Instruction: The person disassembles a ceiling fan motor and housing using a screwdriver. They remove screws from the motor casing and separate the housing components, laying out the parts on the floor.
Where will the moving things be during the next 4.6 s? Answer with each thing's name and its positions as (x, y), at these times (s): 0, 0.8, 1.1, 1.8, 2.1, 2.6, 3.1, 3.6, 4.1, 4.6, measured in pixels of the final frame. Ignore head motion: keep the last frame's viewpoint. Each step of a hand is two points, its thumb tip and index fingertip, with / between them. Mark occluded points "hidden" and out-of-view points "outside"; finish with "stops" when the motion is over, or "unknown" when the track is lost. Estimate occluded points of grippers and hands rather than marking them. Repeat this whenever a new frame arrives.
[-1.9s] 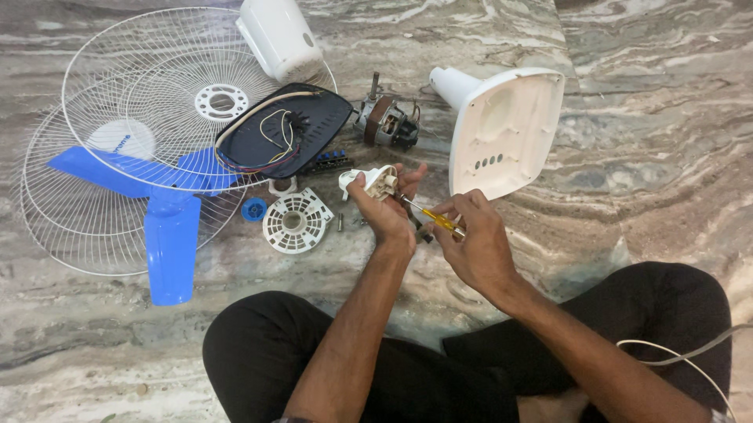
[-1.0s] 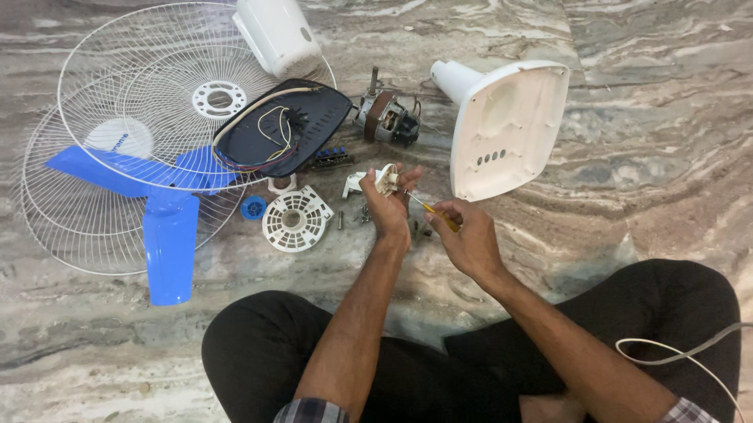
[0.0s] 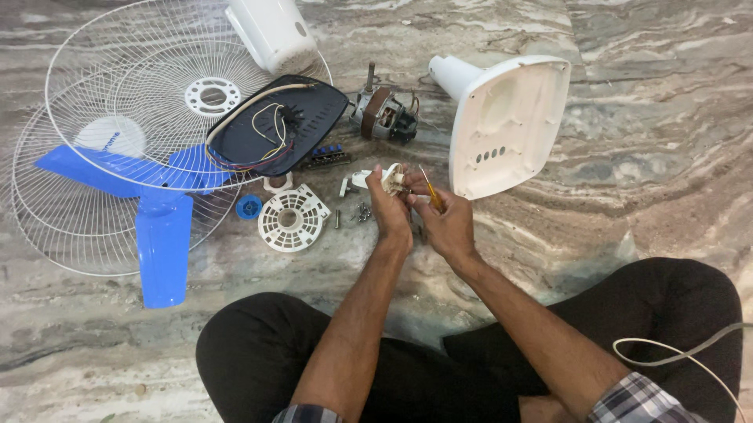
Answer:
yellow-handled screwdriver: (432, 192) (443, 185) (448, 186) (450, 193) (452, 194) (446, 200) (450, 204) (462, 217) (447, 246) (429, 233)
metal linkage arm with round crank: (421, 233) (421, 233) (421, 233) (421, 233) (421, 233) (421, 233) (421, 233) (421, 233) (443, 240) (421, 233)
left hand: (374, 168)/(405, 166) (367, 166)/(397, 169) (387, 162)/(399, 170) (394, 163)/(404, 175) (398, 166)/(404, 175) (398, 165)/(407, 176) (393, 164)/(400, 174) (384, 164)/(384, 170) (365, 169)/(389, 174) (345, 178)/(392, 171)
right hand: (412, 198)/(412, 193) (426, 186)/(425, 189) (432, 186)/(432, 190) (431, 196)/(429, 192) (429, 196)/(430, 195) (427, 213)/(430, 197) (428, 213)/(430, 203) (443, 228)/(442, 220) (426, 258)/(442, 230) (416, 249)/(422, 219)

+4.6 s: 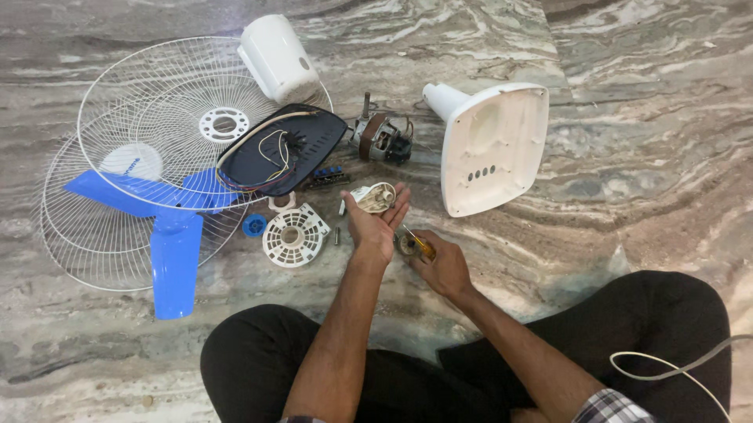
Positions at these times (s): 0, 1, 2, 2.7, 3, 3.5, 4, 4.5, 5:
yellow-handled screwdriver: (420, 243) (434, 239) (435, 237) (437, 236) (435, 226) (425, 206) (440, 197) (441, 202) (437, 208)
small white plastic neck housing: (374, 197) (373, 184) (375, 192) (382, 193) (386, 193) (392, 198) (405, 186) stops
left hand: (339, 193)/(383, 185) (373, 183)/(372, 175) (356, 192)/(374, 184) (362, 188)/(373, 189) (371, 188)/(375, 193) (407, 200)/(376, 187) (411, 198)/(396, 182) (411, 198)/(385, 184) (433, 219)/(391, 184)
right hand: (408, 259)/(413, 230) (413, 252)/(417, 235) (418, 246)/(417, 239) (420, 245)/(419, 239) (423, 229)/(419, 216) (417, 210)/(412, 202) (423, 196)/(423, 188) (428, 205)/(424, 197) (428, 212)/(425, 207)

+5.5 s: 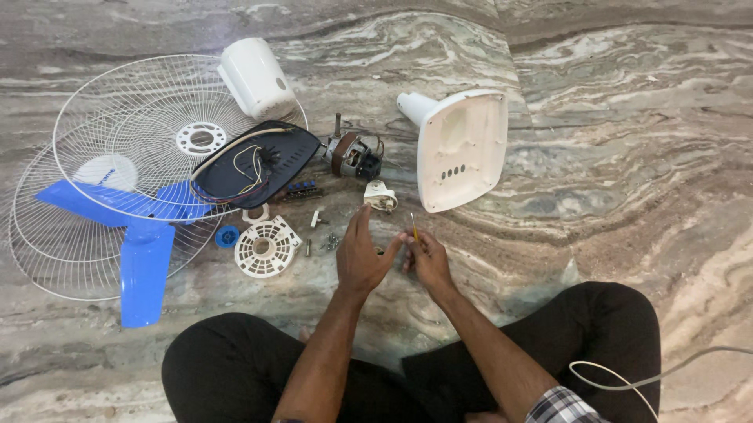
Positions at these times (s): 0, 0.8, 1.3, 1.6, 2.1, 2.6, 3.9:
yellow-handled screwdriver: (415, 233) (414, 238) (415, 241) (416, 238) (406, 217) (392, 188) (372, 150)
left hand: (402, 236)/(366, 204) (401, 232)/(367, 202) (402, 231)/(366, 202) (395, 223)/(360, 198) (392, 212)/(356, 195) (381, 203)/(352, 193) (418, 237)/(390, 196)
right hand: (406, 237)/(403, 234) (408, 244)/(403, 238) (408, 245)/(402, 241) (410, 247)/(405, 239) (402, 222)/(400, 213) (385, 198)/(391, 186) (348, 185)/(372, 149)

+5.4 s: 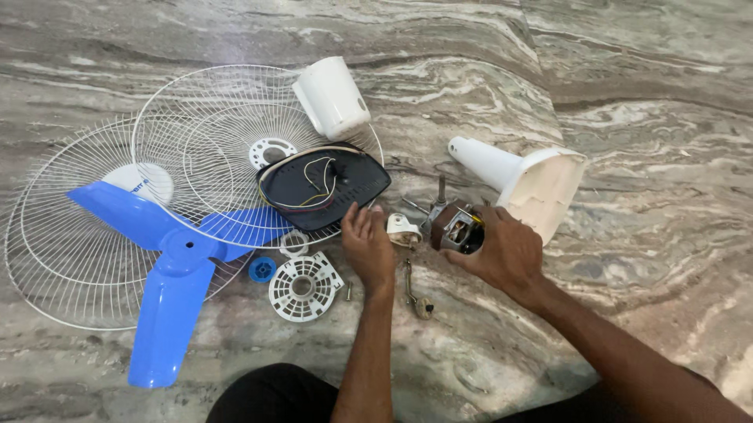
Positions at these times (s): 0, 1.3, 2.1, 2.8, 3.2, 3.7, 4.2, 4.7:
yellow-handled screwdriver: (474, 217) (494, 297) (497, 299) (522, 295) (524, 291) (540, 292) (536, 279) (516, 301)
metal fan motor: (454, 227) (473, 267) (474, 267) (472, 269) (475, 274) (497, 281) (495, 276) (476, 278)
left hand: (377, 209)/(356, 203) (458, 279)/(444, 250) (460, 280)/(445, 250) (474, 293)/(439, 249) (476, 297)/(440, 256) (482, 285)/(467, 281) (475, 262)/(463, 279) (474, 293)/(452, 274)
right hand: (444, 258)/(477, 210) (472, 297)/(483, 287) (475, 296)/(481, 289) (500, 300)/(516, 280) (492, 306)/(516, 277) (509, 303)/(522, 275) (505, 292)/(514, 263) (495, 309)/(504, 289)

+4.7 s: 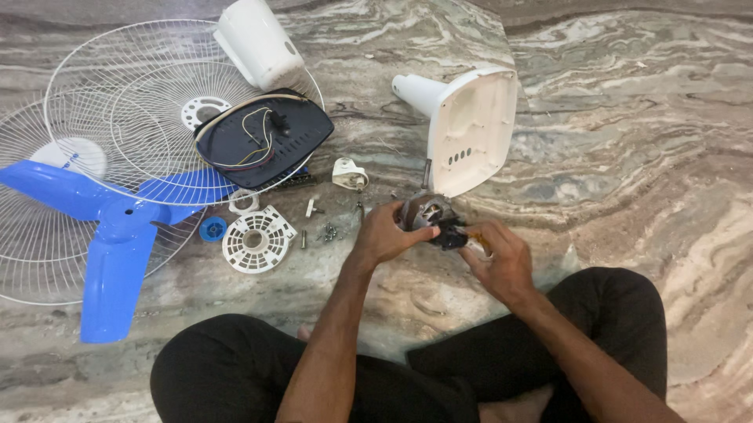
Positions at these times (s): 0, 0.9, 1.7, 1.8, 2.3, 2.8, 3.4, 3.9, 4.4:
yellow-handled screwdriver: (478, 239) (457, 236) (445, 248) (446, 247) (435, 234) (431, 234) (432, 236) (439, 231) (436, 240)
metal fan motor: (429, 219) (410, 209) (414, 210) (416, 209) (410, 201) (407, 205) stops
left hand: (434, 234)/(415, 220) (419, 226)/(396, 188) (424, 232)/(410, 183) (425, 228)/(407, 182) (420, 224)/(399, 178) (417, 226)/(396, 179) (417, 229)/(397, 184) stops
right hand: (458, 248)/(465, 227) (459, 248)/(452, 226) (448, 262)/(448, 251) (447, 256)/(446, 247) (443, 242)/(434, 233) (439, 241)/(430, 231) (436, 242)/(430, 229) (441, 243)/(442, 226) (441, 241)/(438, 240)

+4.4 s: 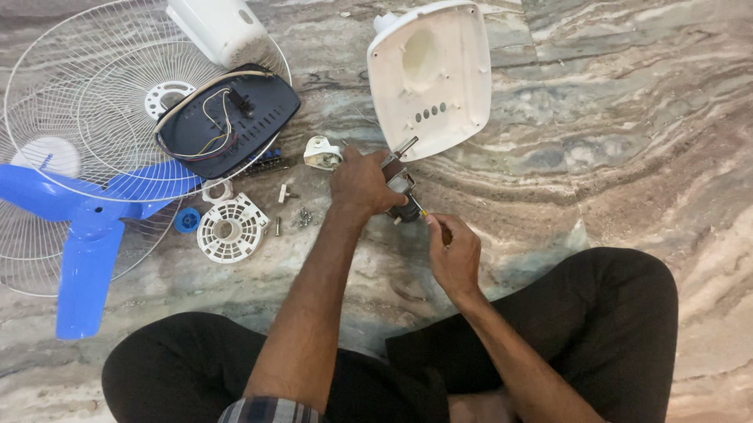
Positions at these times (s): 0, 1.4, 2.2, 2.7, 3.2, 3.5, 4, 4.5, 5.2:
yellow-handled screwdriver: (426, 217) (431, 216) (429, 214) (438, 222) (438, 219) (435, 219) (447, 215) (437, 195) (449, 193)
right hand: (430, 219)/(429, 217) (432, 218)/(443, 226) (432, 218)/(434, 229) (428, 219)/(434, 221) (432, 222)/(444, 225) (429, 220)/(441, 217) (436, 214)/(447, 213) (422, 196)/(425, 196) (433, 198)/(436, 202)

